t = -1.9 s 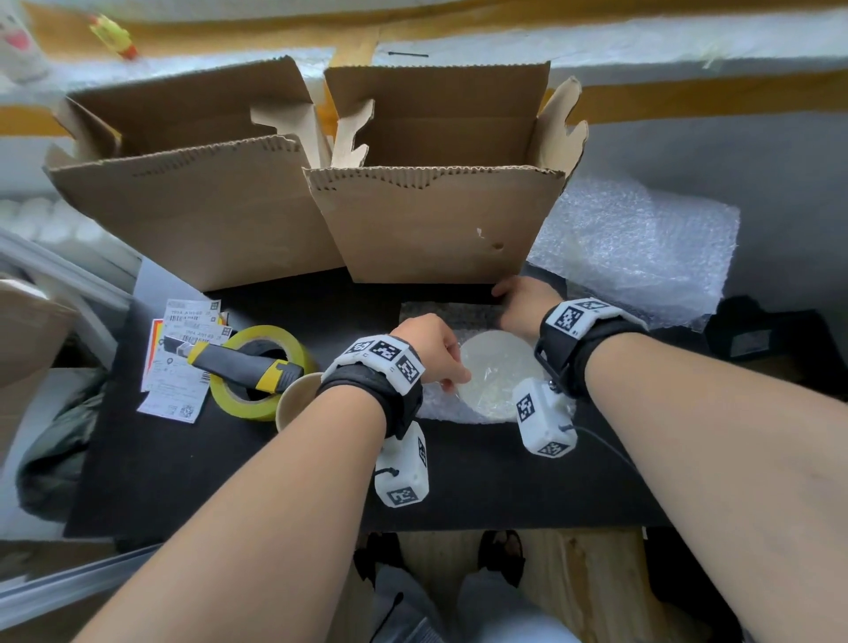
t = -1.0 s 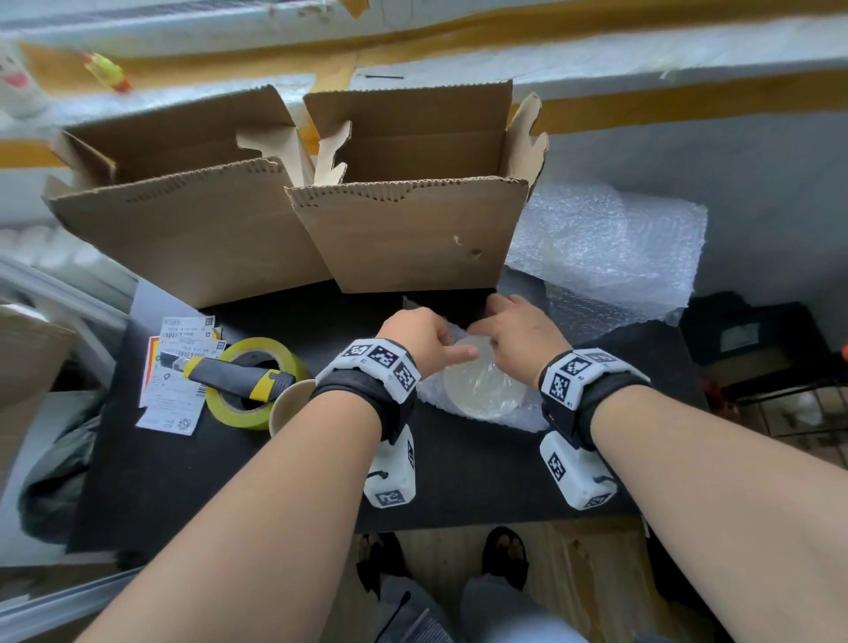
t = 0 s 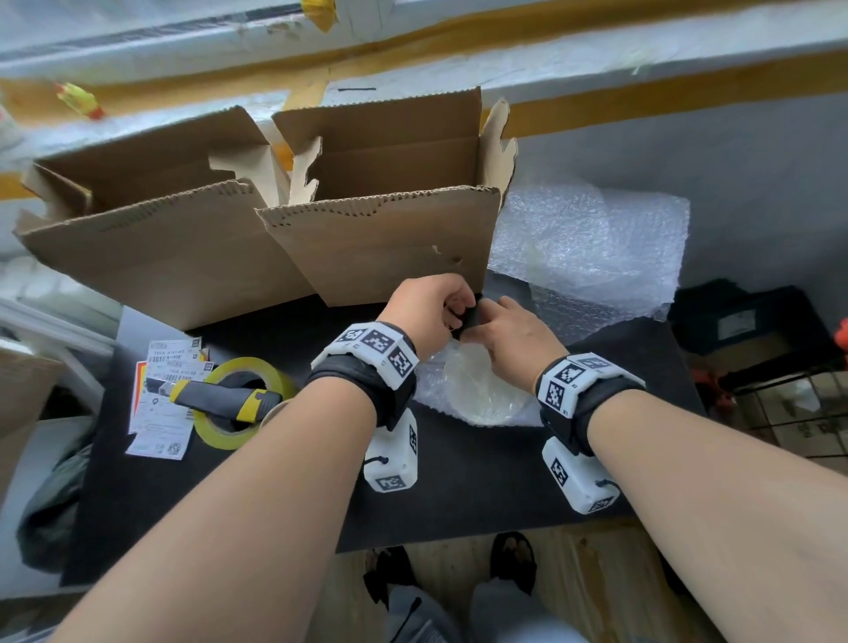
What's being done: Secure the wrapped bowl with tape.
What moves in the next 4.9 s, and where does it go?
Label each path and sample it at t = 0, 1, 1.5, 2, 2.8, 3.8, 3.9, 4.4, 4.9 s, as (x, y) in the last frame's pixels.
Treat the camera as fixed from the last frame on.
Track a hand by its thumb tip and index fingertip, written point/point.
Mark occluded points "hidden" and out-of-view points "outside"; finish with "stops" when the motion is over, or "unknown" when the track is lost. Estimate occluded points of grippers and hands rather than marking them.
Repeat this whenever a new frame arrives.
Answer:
white bowl in bubble wrap: (482, 382) (483, 378) (478, 379) (480, 369) (483, 376) (485, 377) (485, 377) (485, 378) (486, 241)
left hand: (441, 326)/(467, 309) (457, 334)/(452, 342) (454, 356)/(442, 360) (455, 347)/(444, 345) (447, 333)/(450, 327) (476, 361)/(467, 343) (480, 356)/(465, 344) (452, 374)/(447, 355) (433, 178)/(412, 212)
right hand: (495, 339)/(453, 336) (485, 330)/(478, 327) (482, 332)/(479, 330) (483, 367)/(492, 324) (509, 320)/(522, 320) (530, 290)/(538, 297) (496, 328)/(515, 329) (506, 363)/(513, 329) (522, 236)/(540, 226)

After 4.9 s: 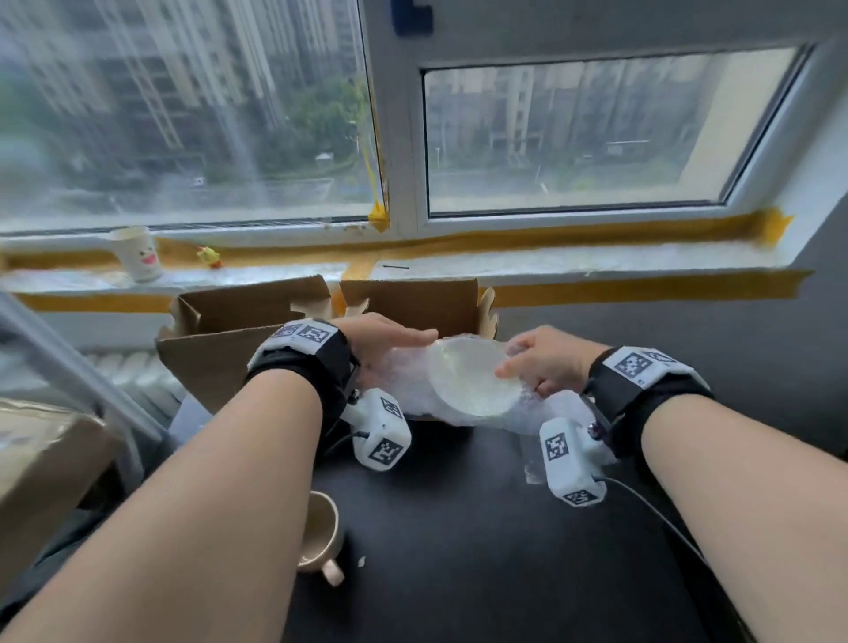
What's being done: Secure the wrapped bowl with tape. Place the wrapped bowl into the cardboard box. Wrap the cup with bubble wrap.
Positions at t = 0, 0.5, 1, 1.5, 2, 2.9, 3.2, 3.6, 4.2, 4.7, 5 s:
white bowl in bubble wrap: (470, 378) (457, 299) (446, 314) (447, 376) (445, 383) (437, 354) (437, 354) (437, 354) (437, 354) (437, 354) hidden
open cardboard box: (417, 325) (419, 353) (414, 363) (437, 365) (432, 360) (418, 341) stops
bubble wrap sheet: (543, 444) (543, 444) (543, 444) (543, 444) (543, 444) (543, 444) (543, 444) (543, 444) (558, 393) (560, 414) (541, 426)
left hand: (439, 336)/(424, 354) (374, 332)/(362, 326) (358, 337)/(355, 335) (358, 349)/(351, 353) (358, 346)/(353, 350) (373, 303)/(372, 284) (469, 295)/(475, 301) (571, 354)/(578, 354) (549, 379)/(547, 359) (559, 383)/(560, 322) (550, 367)/(583, 373)
right hand: (497, 377)/(508, 372) (485, 292)/(491, 287) (468, 302)/(479, 295) (477, 362)/(479, 353) (476, 365)/(470, 363) (494, 302)/(482, 306) (575, 327)/(563, 328) (633, 401)/(630, 393) (588, 415)/(597, 410) (611, 382)/(605, 395) (613, 406)/(618, 331)

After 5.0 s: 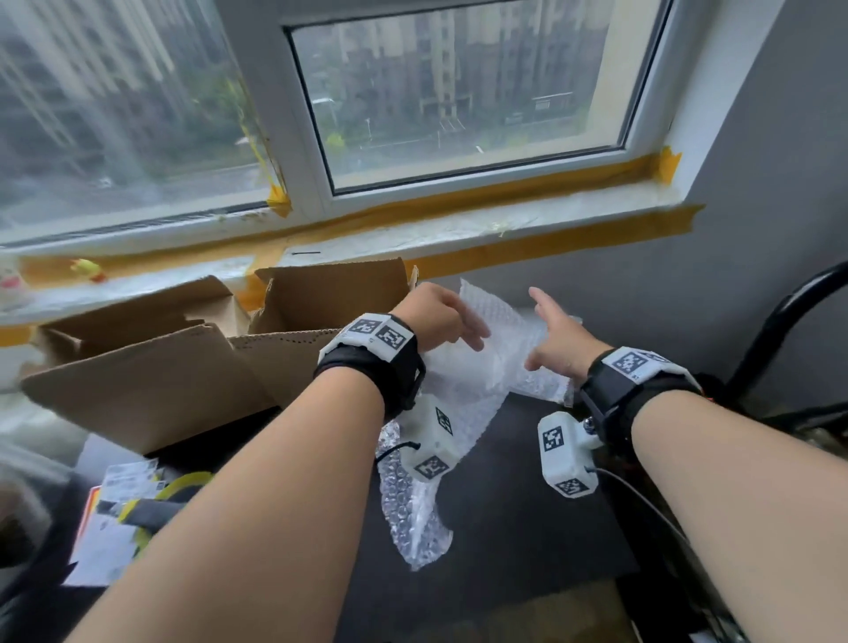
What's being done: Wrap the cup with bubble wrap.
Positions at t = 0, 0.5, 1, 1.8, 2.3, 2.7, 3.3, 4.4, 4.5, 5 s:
bubble wrap sheet: (450, 398) (363, 511) (298, 458) (371, 450) (362, 442) (359, 483) (353, 479) (356, 526) (359, 526) (367, 528)
beige mug: (243, 545) (243, 545) (243, 545) (243, 545) (243, 545) (243, 545) (243, 545) (241, 543) (239, 539) (303, 503)
left hand: (456, 336)/(486, 338) (415, 388)/(429, 392) (314, 396)/(299, 409) (336, 434)/(322, 428) (269, 415)/(271, 414) (289, 430)/(281, 450) (297, 456)/(275, 415) (227, 510)/(247, 510) (227, 503)/(248, 505) (299, 460)/(319, 462)
right hand: (528, 363)/(527, 288) (460, 388)/(441, 379) (481, 371)/(521, 385) (541, 423)/(542, 423) (500, 323)/(529, 338) (511, 474)/(517, 463) (488, 411)/(497, 395) (434, 502)/(424, 482) (438, 495)/(425, 482) (402, 478)/(411, 462)

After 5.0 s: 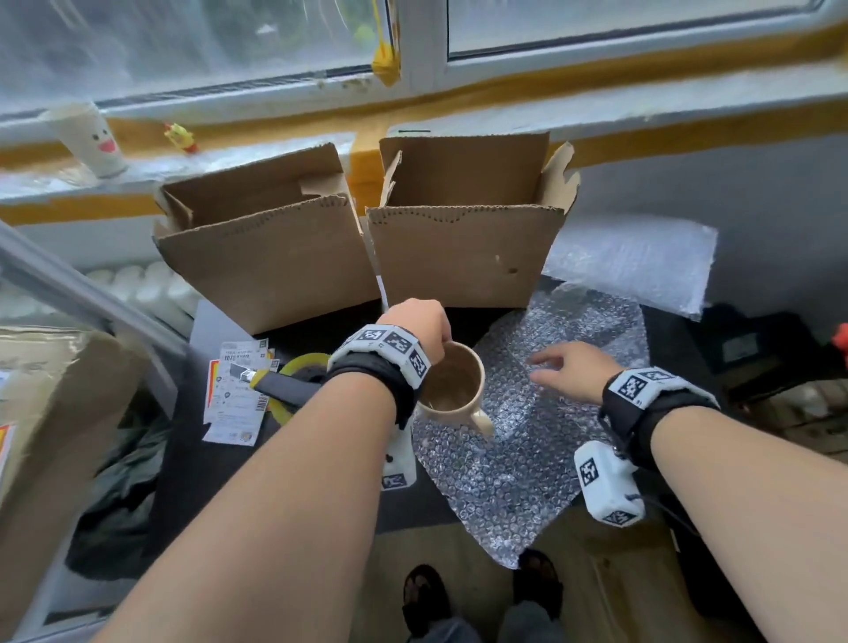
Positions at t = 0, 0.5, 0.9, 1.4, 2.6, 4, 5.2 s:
bubble wrap sheet: (530, 411) (530, 411) (530, 409) (549, 404) (552, 410) (566, 372) (582, 369)
beige mug: (450, 384) (519, 419) (516, 418) (526, 419) (517, 419) (551, 390) (564, 364)
left hand: (432, 346)/(449, 351) (510, 388)/(508, 387) (436, 437)/(415, 430) (477, 360)/(477, 381) (516, 391)/(512, 380) (512, 377)/(516, 380) (535, 356)/(513, 360)
right hand: (527, 374)/(529, 361) (542, 414)/(527, 407) (538, 412)/(530, 407) (537, 403)/(535, 405) (542, 392)/(521, 393) (540, 439)/(530, 388) (549, 389)/(531, 357)

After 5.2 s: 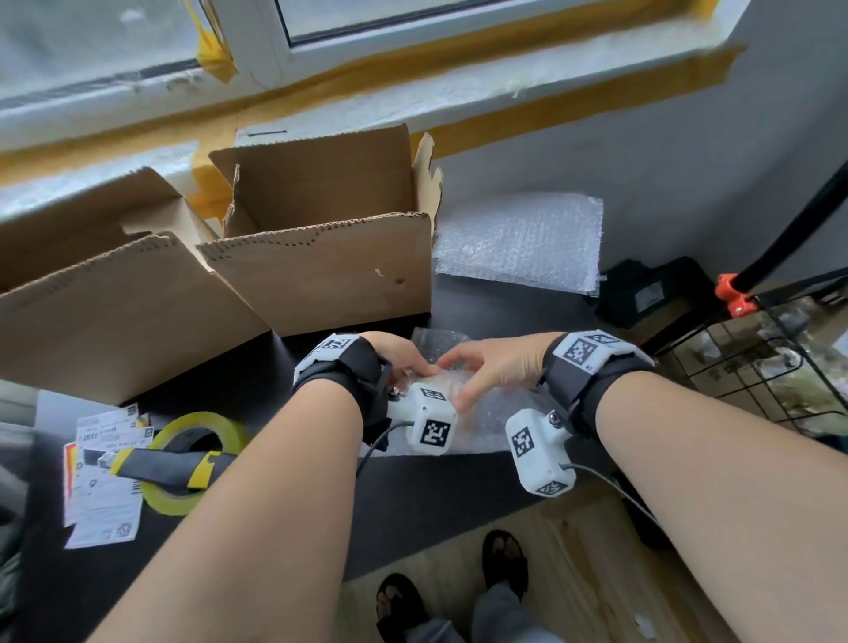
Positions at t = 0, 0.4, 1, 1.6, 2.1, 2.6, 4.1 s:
bubble wrap sheet: (464, 402) (466, 394) (459, 392) (441, 399) (439, 423) (426, 406) (418, 368)
beige mug: (448, 395) (464, 391) (452, 390) (441, 387) (436, 411) (410, 400) (422, 375)
left hand: (438, 370)/(413, 382) (434, 344)/(419, 359) (449, 362)/(446, 362) (450, 429)/(447, 369) (435, 438)/(436, 372) (414, 415)/(397, 365) (397, 370)/(391, 353)
right hand: (449, 413)/(435, 371) (486, 435)/(460, 405) (478, 424)/(473, 410) (447, 414)/(456, 403) (451, 390)/(431, 380) (458, 388)/(450, 388) (437, 375)/(426, 366)

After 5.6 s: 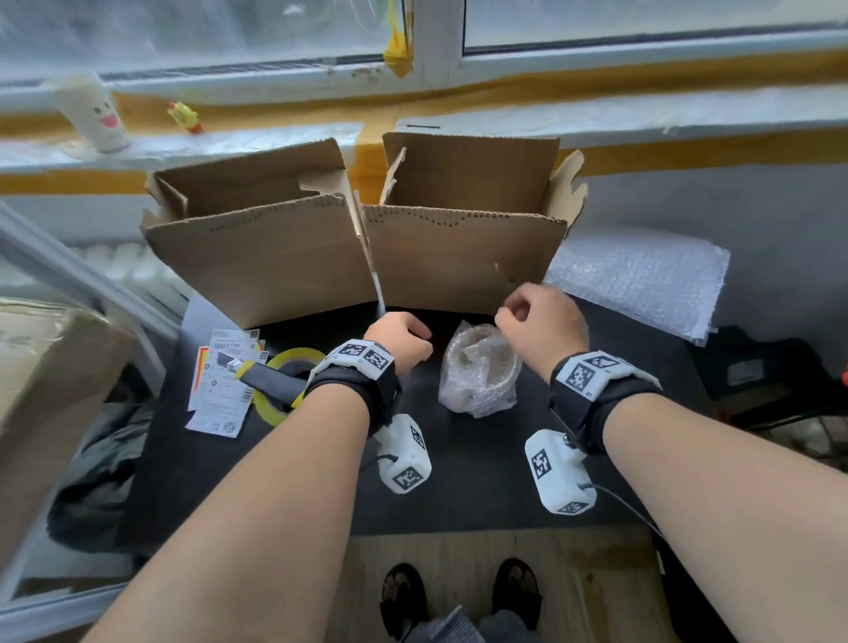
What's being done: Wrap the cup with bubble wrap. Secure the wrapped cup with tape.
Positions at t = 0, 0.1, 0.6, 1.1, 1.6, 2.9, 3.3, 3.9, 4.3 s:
yellow tape roll: (292, 383) (292, 383) (292, 383) (300, 396) (291, 383) (353, 321) (349, 323) (365, 298) (365, 284)
black and yellow utility knife: (266, 379) (266, 379) (266, 379) (279, 369) (340, 367) (302, 394) stops
left hand: (421, 347)/(433, 336) (395, 343)/(409, 339) (260, 393)/(257, 401) (283, 401)/(272, 401) (287, 386)/(276, 381) (336, 302)/(324, 307) (346, 288)/(326, 307) (320, 287)/(302, 293) (323, 262)/(325, 281)
right hand: (500, 309)/(502, 313) (477, 301)/(476, 313) (319, 383)/(345, 376) (336, 370)/(343, 366) (391, 377)/(392, 374) (389, 296)/(397, 315) (379, 293)/(392, 302) (394, 299)/(392, 303) (385, 293)/(392, 287)

